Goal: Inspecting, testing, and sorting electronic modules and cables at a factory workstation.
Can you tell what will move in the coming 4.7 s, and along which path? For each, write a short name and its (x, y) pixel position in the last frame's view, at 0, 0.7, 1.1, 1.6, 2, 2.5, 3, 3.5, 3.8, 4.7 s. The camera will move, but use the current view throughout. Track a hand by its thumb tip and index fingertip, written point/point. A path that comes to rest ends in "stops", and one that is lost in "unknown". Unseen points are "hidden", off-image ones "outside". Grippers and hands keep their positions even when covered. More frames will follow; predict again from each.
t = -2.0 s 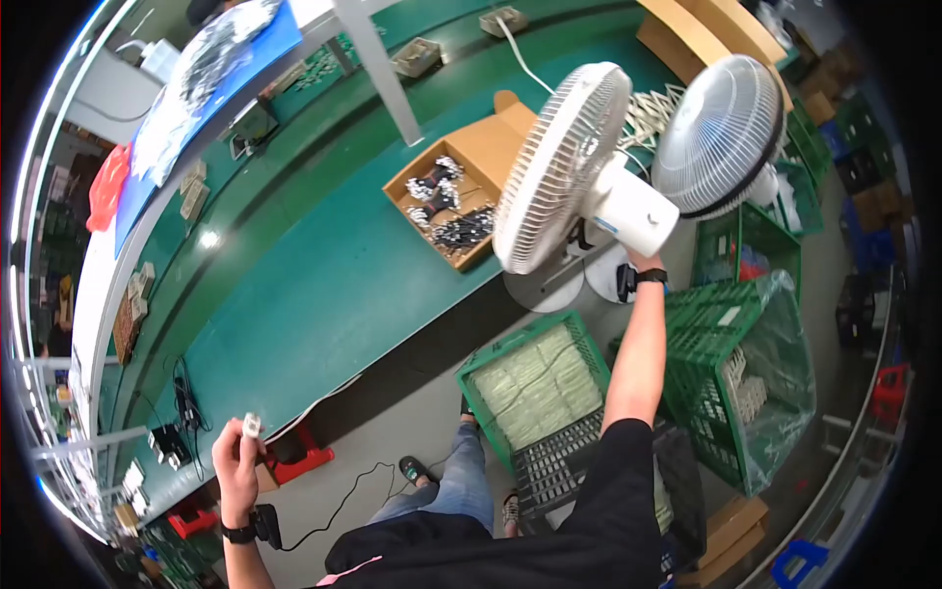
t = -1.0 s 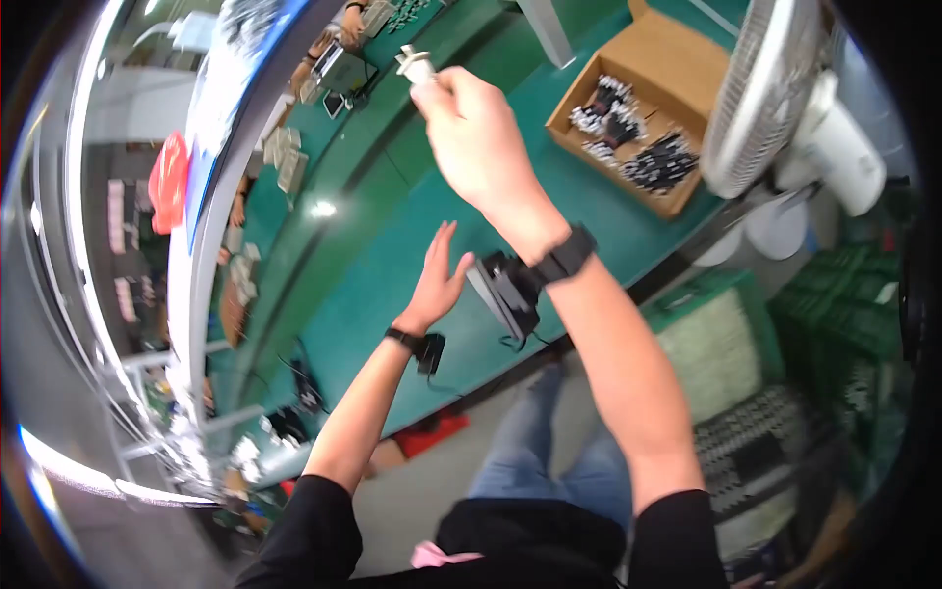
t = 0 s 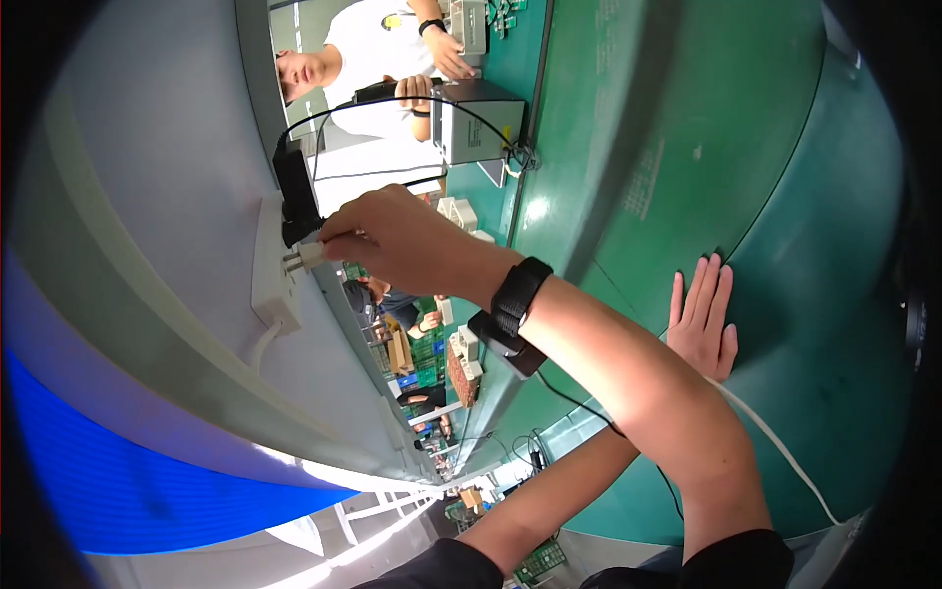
left hand: (726, 325)/(724, 266) (709, 310)/(705, 260) (764, 392)/(759, 344) (705, 558)/(706, 535) outside outside (592, 581)/(599, 575) (454, 583)/(449, 580) (436, 586)/(431, 583) (497, 555)/(495, 550)
right hand: (332, 251)/(334, 248) (332, 255)/(336, 246) (456, 234)/(433, 204) (738, 525)/(738, 519) (703, 554)/(708, 550) (632, 552)/(637, 548) (584, 511)/(579, 497) (591, 508)/(596, 491) (560, 520)/(563, 514) (568, 517)/(572, 518)

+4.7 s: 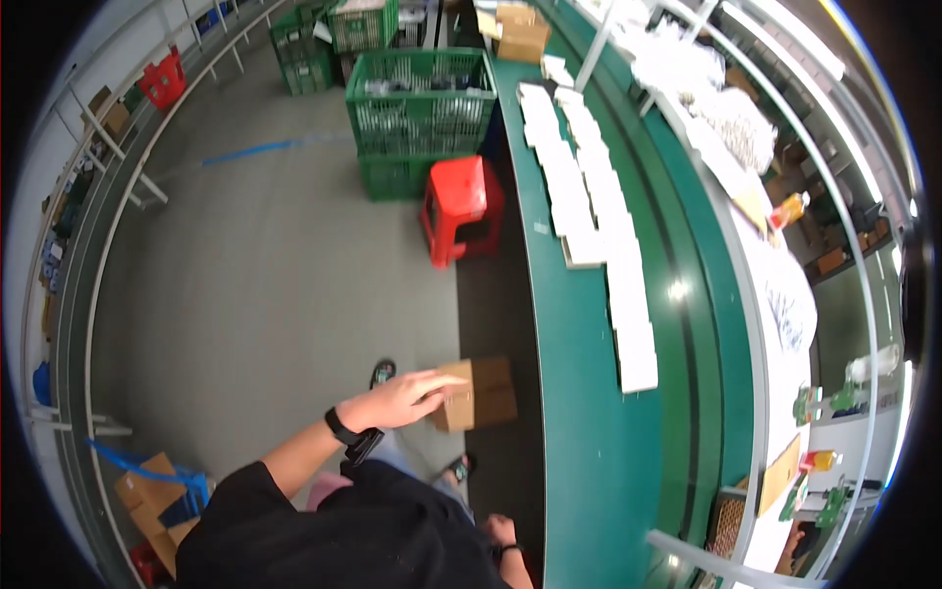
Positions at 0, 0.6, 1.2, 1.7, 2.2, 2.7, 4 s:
left hand: (440, 397)/(463, 384) (304, 332)/(310, 333) (304, 305)/(312, 313) (266, 242)/(283, 243) (245, 240)/(254, 251) (270, 338)/(278, 348) outside
right hand: (488, 519)/(484, 524) (457, 386)/(460, 380) (434, 289)/(432, 289) (282, 239)/(290, 243) (228, 276)/(235, 287) (228, 409)/(231, 406) outside

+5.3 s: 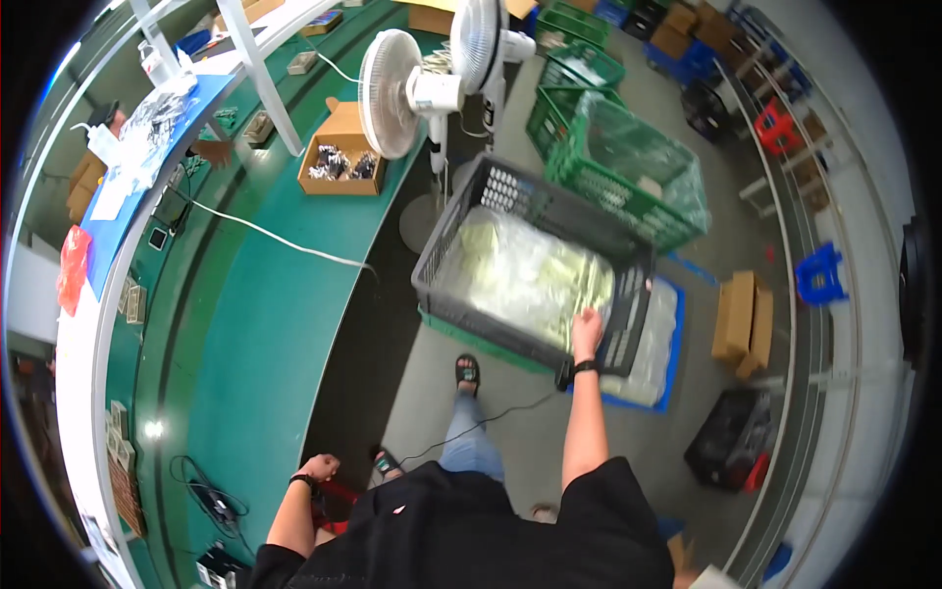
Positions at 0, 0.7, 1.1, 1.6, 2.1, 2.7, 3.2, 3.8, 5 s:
white pedestal fan: (400, 94) (400, 94) (400, 94) (400, 94) (399, 102) (394, 117) (399, 116) (405, 124) (395, 124)
clear plastic crate liner: (523, 277) (520, 283) (535, 293) (521, 287) (490, 275) stops
left hand: (338, 465)/(337, 470) (390, 372)/(389, 375) (503, 313)/(503, 304) (500, 305)/(498, 308) (366, 355)/(363, 360) (374, 492)/(380, 488) (365, 476)/(370, 476) (370, 475)/(372, 472) (370, 463)/(371, 463)
right hand: (577, 314)/(585, 309) (546, 295)/(545, 290) (617, 352)/(621, 350) (587, 315)/(599, 294) (446, 148)/(465, 141) (426, 148)/(427, 140) (431, 149)/(433, 142) (433, 160)/(432, 152) (426, 155)/(426, 146)

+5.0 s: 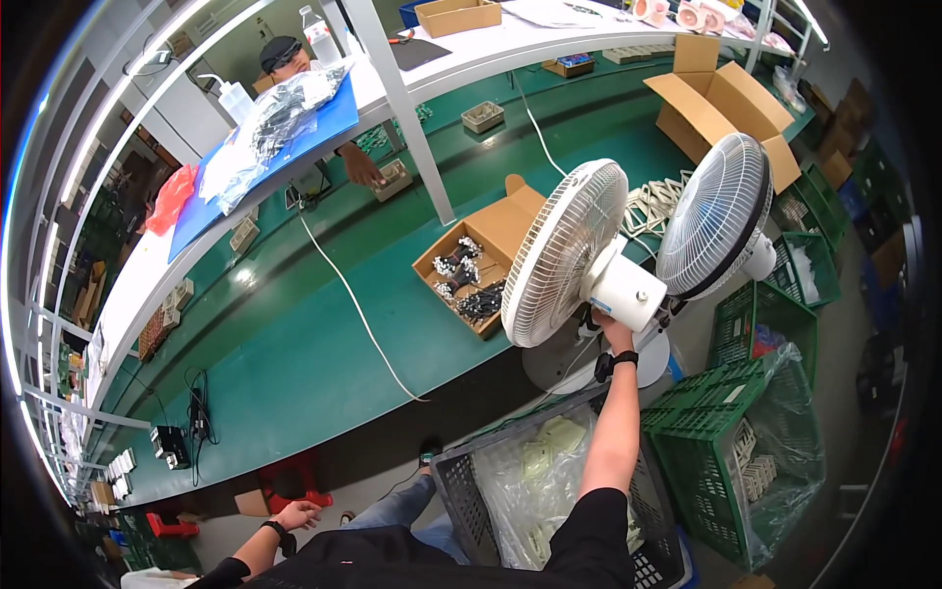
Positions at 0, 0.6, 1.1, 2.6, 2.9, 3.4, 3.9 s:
white pedestal fan: (577, 258) (555, 257) (545, 276) (502, 299) (492, 310) (498, 300) (486, 314)
small cardboard box of cables: (471, 272) (471, 272) (471, 272) (501, 202) (513, 201) (492, 207) (492, 207)
left hand: (315, 513)/(320, 511) (321, 519)/(327, 517) (335, 520)/(343, 517) (468, 283)/(477, 289) (476, 266)/(486, 268) (317, 372)/(328, 366) (305, 414)/(311, 412)
right hand: (594, 311)/(601, 298) (578, 318)/(590, 307) (559, 335)/(572, 328) (543, 384)/(556, 373) (539, 394)/(551, 384) (528, 367)/(534, 355) (503, 430)/(506, 423)

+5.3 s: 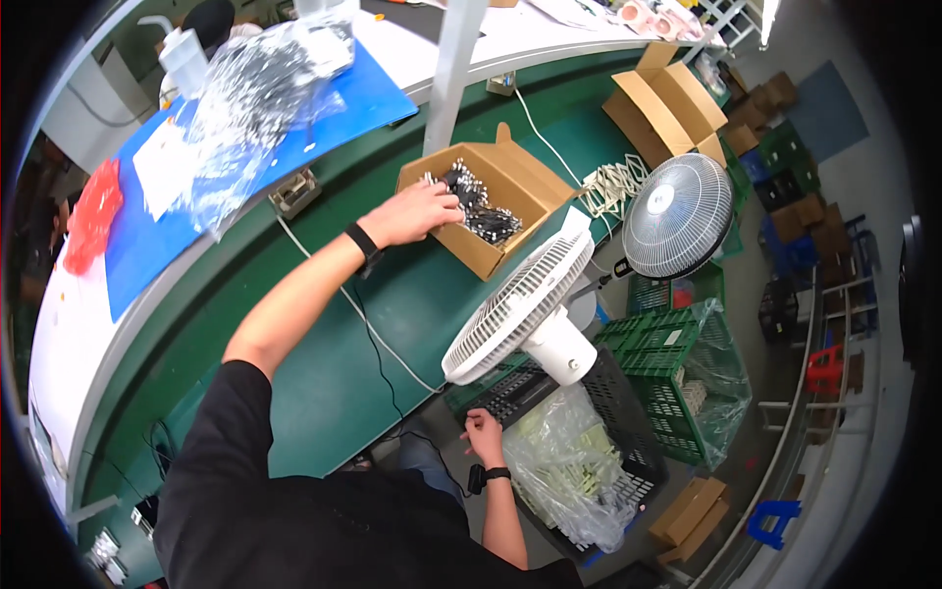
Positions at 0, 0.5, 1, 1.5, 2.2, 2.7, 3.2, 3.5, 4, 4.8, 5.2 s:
small cardboard box of cables: (478, 206) (333, 344) (293, 448) (305, 417) (327, 369) stops
bundle of black wires with white connectors: hidden hidden (253, 466) (277, 435) (254, 506) (230, 525) outside outside outside outside outside
left hand: (437, 223)/(450, 218) (291, 425)/(294, 423) (270, 503)/(266, 492) (280, 446)/(265, 433) (257, 517)/(255, 488) (233, 542)/(248, 530) outside outside outside outside outside
right hand: (469, 421)/(468, 416) (410, 464)/(411, 441) (334, 487)/(334, 460) (334, 450)/(338, 427) (271, 523)/(266, 519) (246, 530)/(237, 528) outside outside outside outside outside

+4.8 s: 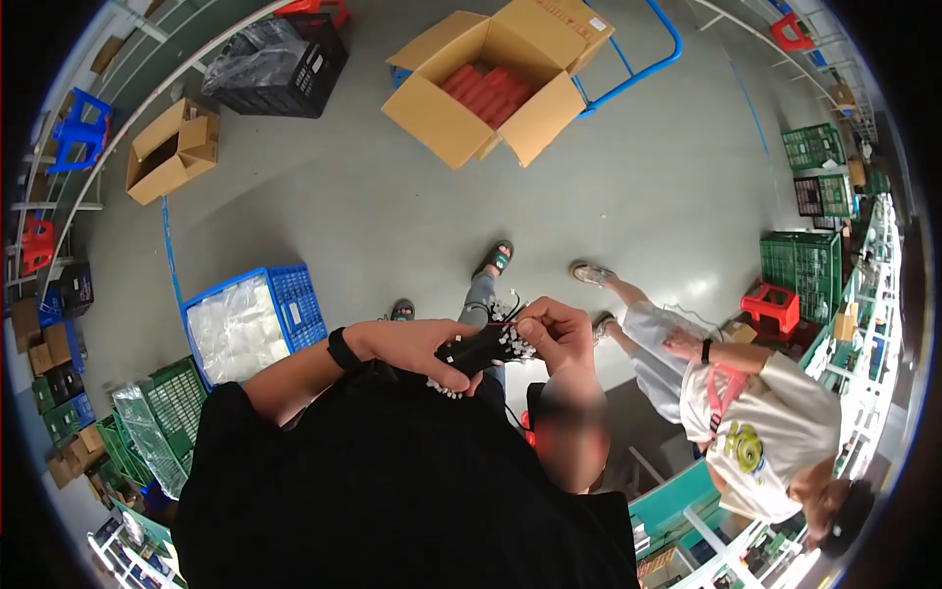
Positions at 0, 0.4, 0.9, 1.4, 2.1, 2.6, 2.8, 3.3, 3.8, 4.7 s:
bundle of black wires with white connectors: (478, 350) (598, 234) (671, 105) (660, 81) (476, 170) (466, 203) (459, 190) (427, 246) (445, 422) (458, 449)
large cardboard carton of red packs: (483, 91) (483, 91) (483, 91) (483, 91) (483, 91) (483, 86) (473, 98) (434, 160) (359, 361) (401, 446)
left hand: (472, 380)/(484, 370) (610, 258)/(611, 264) (690, 123)/(657, 131) (667, 83)/(647, 82) (484, 161)/(479, 175) (461, 187)/(466, 192) (457, 173)/(453, 176) (432, 237)/(423, 243) (446, 416)/(435, 424) (447, 447)/(449, 446)
right hand: (521, 319)/(519, 326) (622, 208)/(619, 217) (690, 88)/(692, 93) (684, 44)/(682, 44) (619, 40)/(614, 27) (559, 39)/(558, 36) (555, 41)/(557, 40) (463, 34)/(451, 31) (363, 273)/(367, 256) (376, 392)/(369, 392)

